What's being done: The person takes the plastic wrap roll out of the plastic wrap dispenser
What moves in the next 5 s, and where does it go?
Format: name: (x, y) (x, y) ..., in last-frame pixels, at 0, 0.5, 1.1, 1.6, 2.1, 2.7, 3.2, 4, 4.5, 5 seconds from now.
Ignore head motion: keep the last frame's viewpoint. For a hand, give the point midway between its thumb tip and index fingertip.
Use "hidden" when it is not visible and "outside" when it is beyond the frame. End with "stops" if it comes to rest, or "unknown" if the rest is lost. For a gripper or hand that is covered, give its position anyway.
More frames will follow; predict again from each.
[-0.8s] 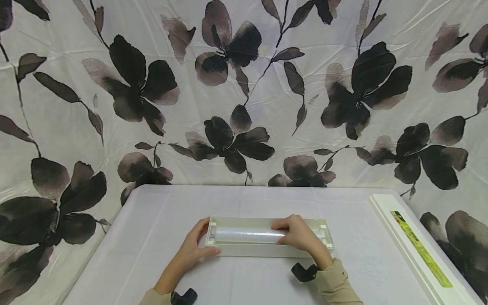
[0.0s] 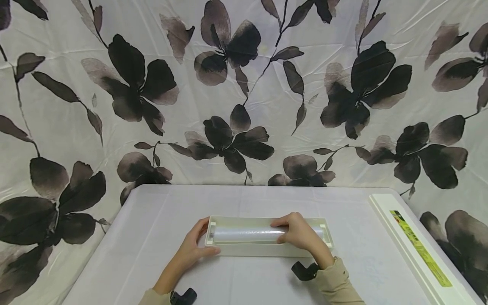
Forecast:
plastic wrap roll: (268, 235) (269, 231) (271, 228) (275, 227) (283, 225) (299, 221) (315, 218) (337, 215) (349, 220) (361, 225)
right hand: (267, 233) (268, 230) (270, 227) (274, 226) (280, 225) (295, 221) (309, 218) (326, 212) (336, 215) (348, 222)

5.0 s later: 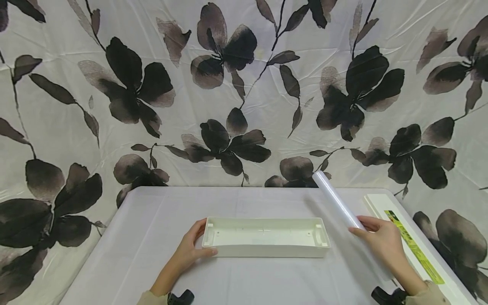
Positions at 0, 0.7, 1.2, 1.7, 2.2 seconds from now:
plastic wrap roll: (356, 225) (365, 237) (371, 245) (372, 249) hidden
right hand: (344, 222) (357, 235) (364, 245) (365, 249) unknown

